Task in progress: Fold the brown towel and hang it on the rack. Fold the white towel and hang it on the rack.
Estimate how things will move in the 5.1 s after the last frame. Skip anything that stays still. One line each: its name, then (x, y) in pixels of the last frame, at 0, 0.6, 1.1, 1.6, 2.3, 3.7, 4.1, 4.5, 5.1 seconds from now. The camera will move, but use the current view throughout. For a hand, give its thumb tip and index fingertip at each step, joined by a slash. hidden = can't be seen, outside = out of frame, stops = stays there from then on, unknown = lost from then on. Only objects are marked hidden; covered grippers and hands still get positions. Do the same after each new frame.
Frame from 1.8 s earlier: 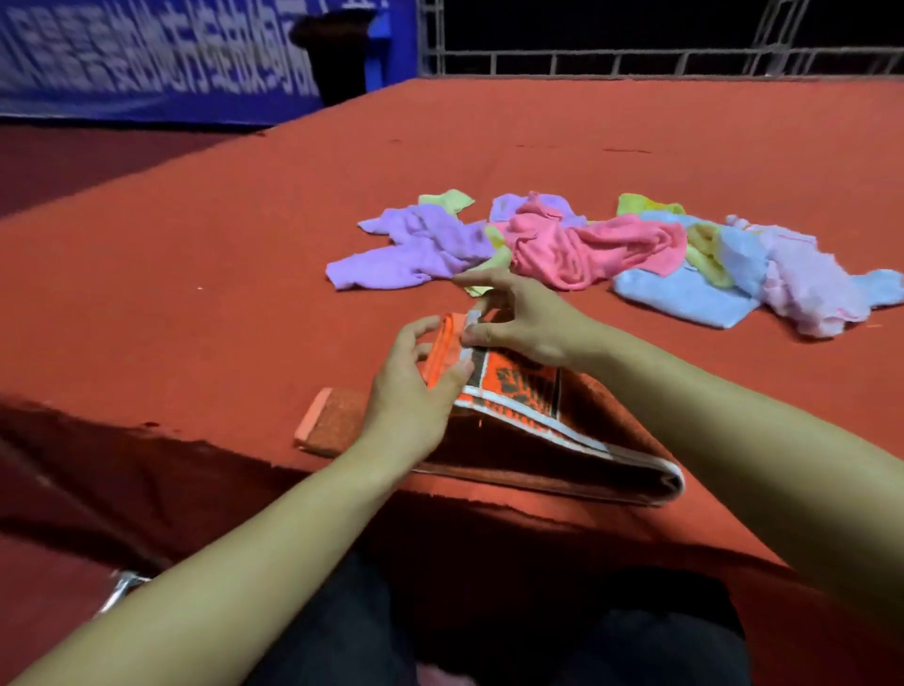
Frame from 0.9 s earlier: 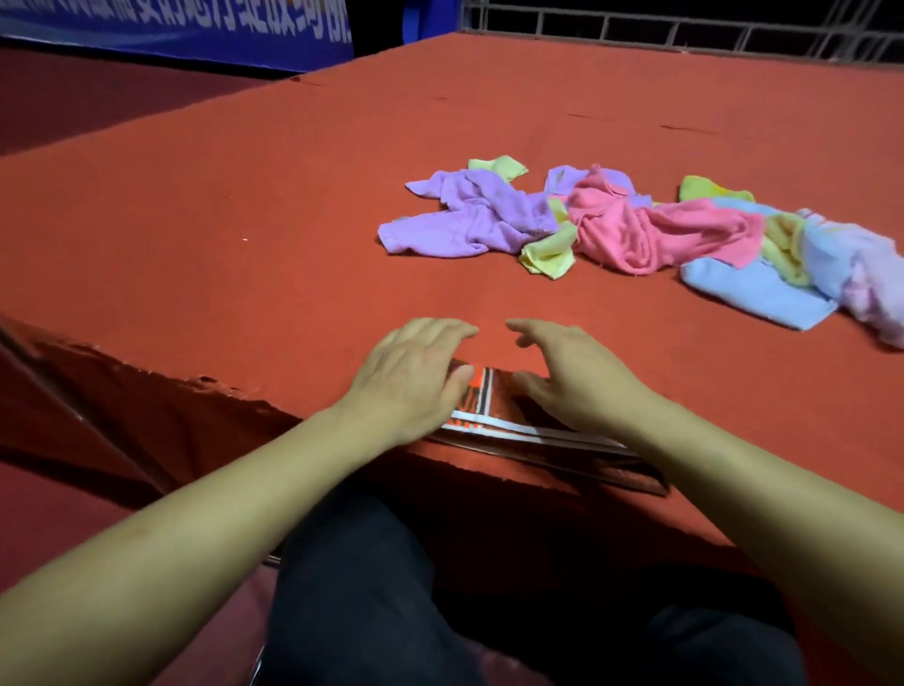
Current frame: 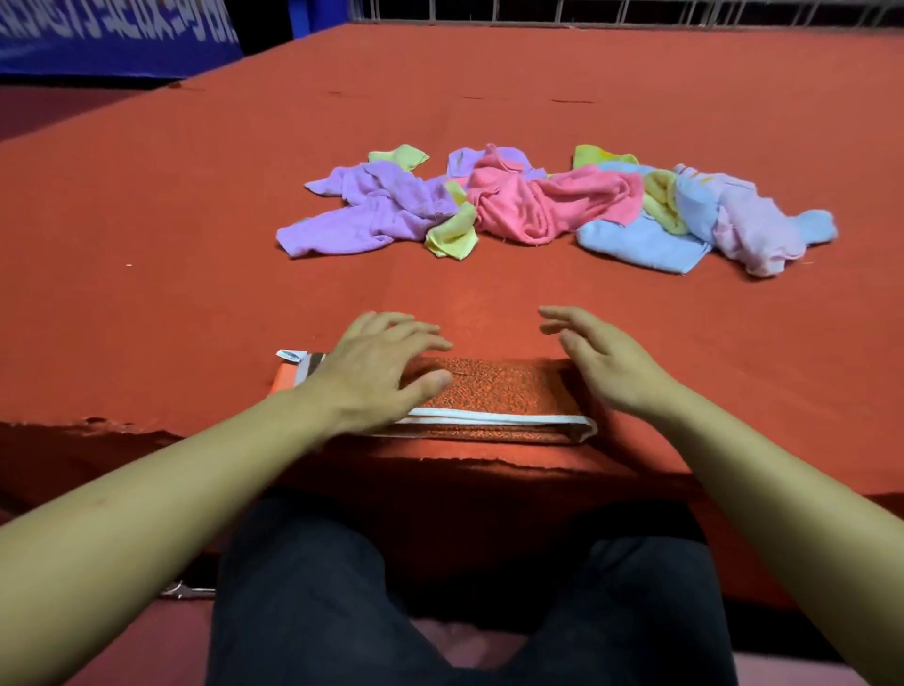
brown towel with white trim: (459, 396) (470, 413) (387, 304) outside outside outside hidden hidden hidden
white towel with colored stripes: (749, 223) (749, 223) (749, 223) (749, 223) (749, 223) (749, 223) (749, 223) (749, 223) (750, 198)
left hand: (449, 372)/(450, 344) (595, 369)/(578, 344) (422, 224)/(414, 150) outside unknown
right hand: (560, 338)/(538, 313) (589, 391)/(588, 327) (427, 229)/(400, 159) outside unknown

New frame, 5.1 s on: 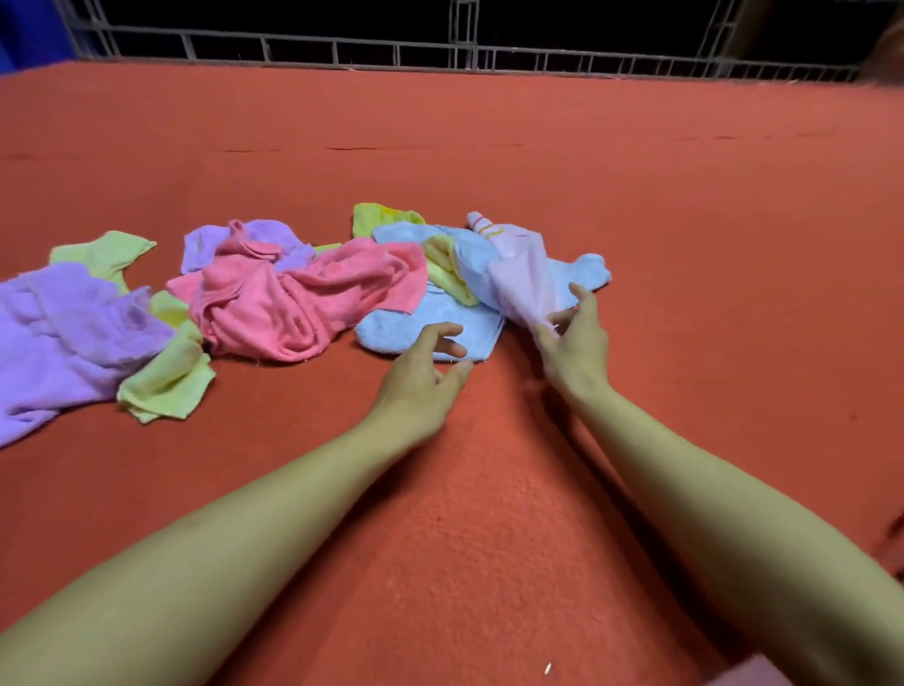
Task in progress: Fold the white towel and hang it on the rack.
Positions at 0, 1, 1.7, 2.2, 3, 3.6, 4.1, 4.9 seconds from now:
white towel with colored stripes: (523, 280) (229, 662) (330, 530) (249, 543) (338, 545) (285, 599) (226, 645) (311, 662)
left hand: (466, 362)/(461, 331) outside/(14, 633) (288, 558)/(284, 502) (204, 511)/(210, 467) (260, 531)/(271, 483) (528, 642)/(531, 559) (526, 518)/(538, 460) (648, 615)/(657, 536)
right hand: (539, 325)/(569, 289) (404, 597)/(389, 545) (422, 435)/(411, 407) (451, 515)/(425, 438) (479, 468)/(468, 400) outside/(552, 578) (604, 531)/(597, 471) (703, 585)/(681, 508)

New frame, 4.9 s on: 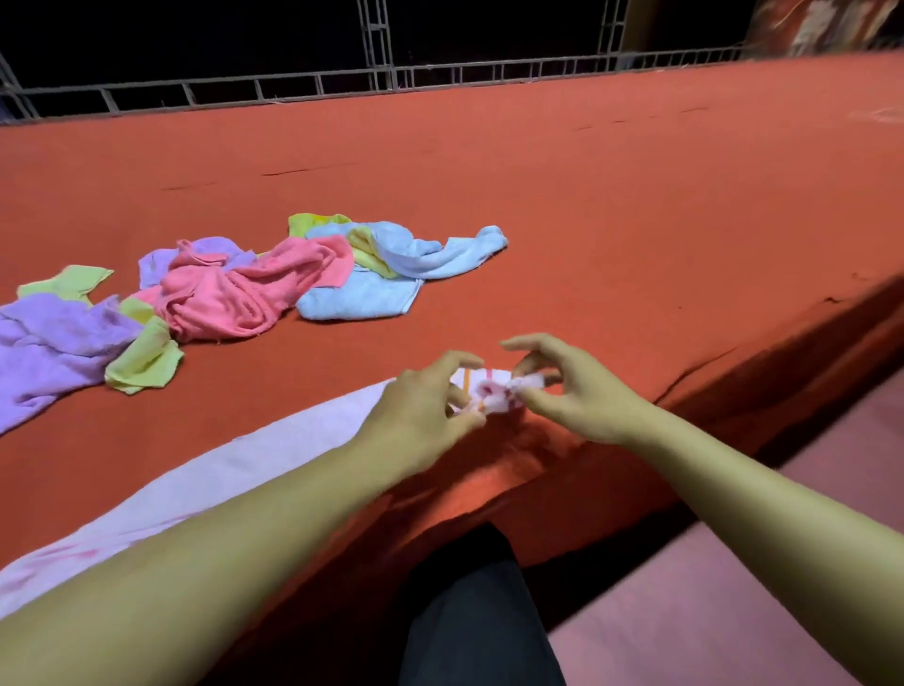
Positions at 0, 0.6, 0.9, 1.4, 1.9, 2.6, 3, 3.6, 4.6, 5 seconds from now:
white towel with colored stripes: (268, 460) (370, 468) (354, 441) (335, 450) (290, 450) (264, 471) (281, 482) (275, 483) (172, 510) (172, 501)
left hand: (487, 413)/(487, 365) (412, 401)/(407, 368) (397, 347)/(393, 318) (383, 382)/(373, 358) (266, 410)/(265, 376) (200, 443)/(216, 459) (210, 520)/(224, 458) (225, 526)/(229, 431) outside/(13, 484) outside
right hand: (522, 392)/(500, 347) (491, 379)/(486, 353) (470, 305)/(470, 271) (405, 362)/(386, 323) (353, 381)/(325, 337) (282, 430)/(261, 366) (281, 447)/(251, 388) (255, 480)/(210, 417) (230, 434)/(186, 354) (231, 418)/(195, 373)

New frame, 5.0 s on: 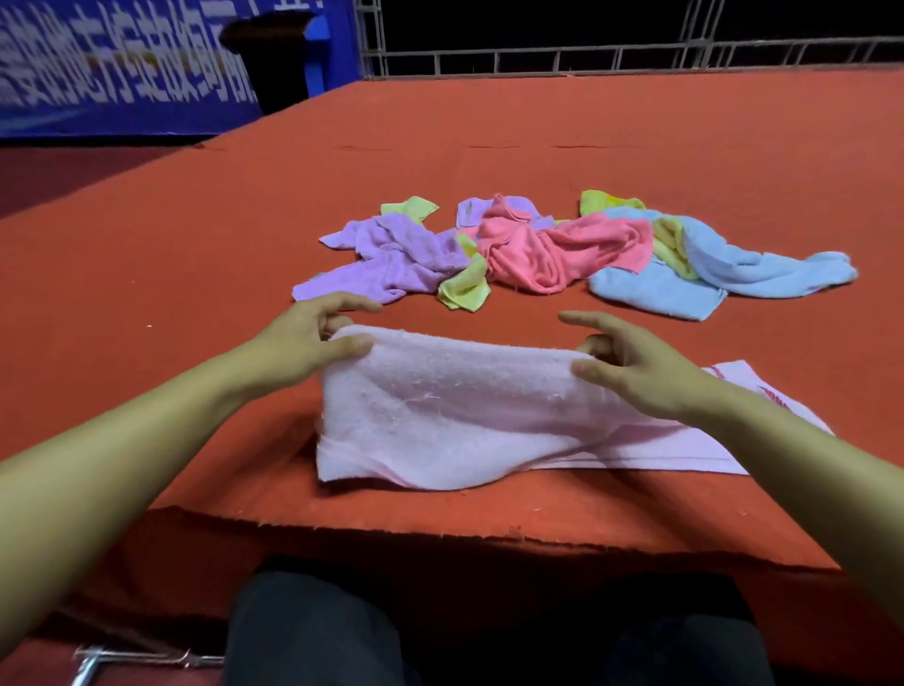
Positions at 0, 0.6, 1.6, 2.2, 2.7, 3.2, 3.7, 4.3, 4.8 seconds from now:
white towel with colored stripes: (523, 410) (490, 402) (492, 399) (450, 414) (475, 410) (485, 404) (483, 403) (484, 410) (526, 408)
left hand: (374, 342)/(380, 312) (353, 356)/(352, 322) (267, 379)/(270, 364) (316, 345)/(315, 312) (275, 448)/(276, 410) (270, 421)/(282, 390) (287, 427)/(298, 395) (258, 431)/(282, 395) (378, 395)/(394, 379)
right hand: (571, 363)/(556, 315) (505, 370)/(495, 330) (393, 404)/(382, 370) (389, 336)/(391, 303) (338, 443)/(326, 406) (342, 419)/(324, 385) (345, 426)/(327, 392) (336, 436)/(305, 397) (428, 413)/(411, 370)

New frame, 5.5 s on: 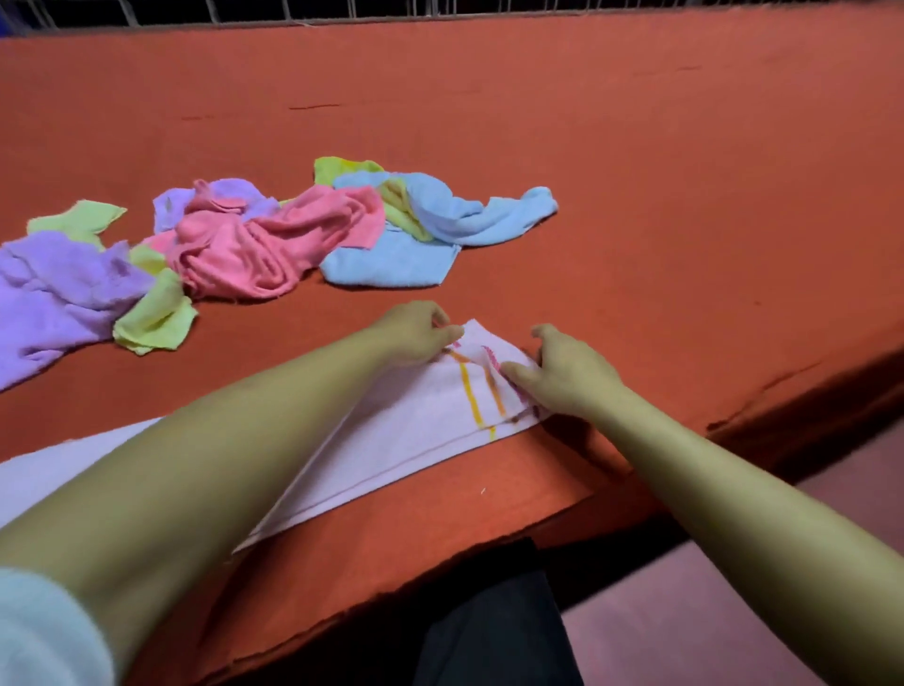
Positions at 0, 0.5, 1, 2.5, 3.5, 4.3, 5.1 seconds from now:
white towel with colored stripes: (346, 453) (379, 438) (310, 414) (378, 431) (401, 443) (255, 470) (264, 462)
left hand: (459, 329)/(448, 327) (511, 304)/(509, 279) (531, 426)/(538, 392) (521, 327)/(513, 314) (530, 320)/(525, 303) (214, 609)/(221, 580) (155, 595)/(165, 561)
right hand: (503, 362)/(532, 328) (554, 367)/(571, 318) (572, 405)/(550, 348) (564, 415)/(576, 355) (587, 395)/(601, 344) (346, 493)/(323, 470) (324, 520)/(293, 492)

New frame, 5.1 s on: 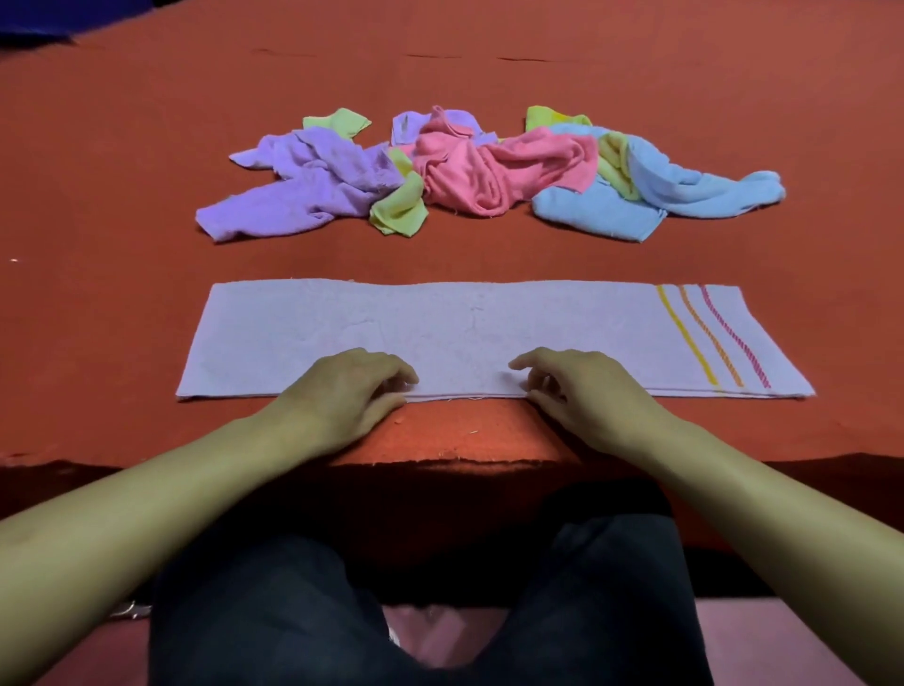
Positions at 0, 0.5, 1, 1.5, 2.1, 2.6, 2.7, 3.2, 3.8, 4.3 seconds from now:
white towel with colored stripes: (480, 337) (470, 348) (515, 356) (551, 354) (571, 336) (537, 330) (537, 330) (466, 344) (393, 334) (384, 357)
left hand: (405, 396)/(412, 376) (598, 288)/(602, 275) (612, 292)/(608, 283) (621, 334)/(637, 287) (642, 371)/(654, 338) (606, 353)/(627, 328) (562, 349)/(582, 324) (267, 319)/(277, 284) (216, 295)/(222, 258) (195, 401)/(194, 364)
right hand: (530, 391)/(510, 362) (726, 290)/(716, 267) (715, 286)/(704, 263) (778, 343)/(774, 295) (794, 374)/(785, 336) (748, 347)/(747, 305) (666, 350)/(664, 306) (381, 336)/(375, 291) (390, 321)/(373, 280) (386, 375)/(360, 321)

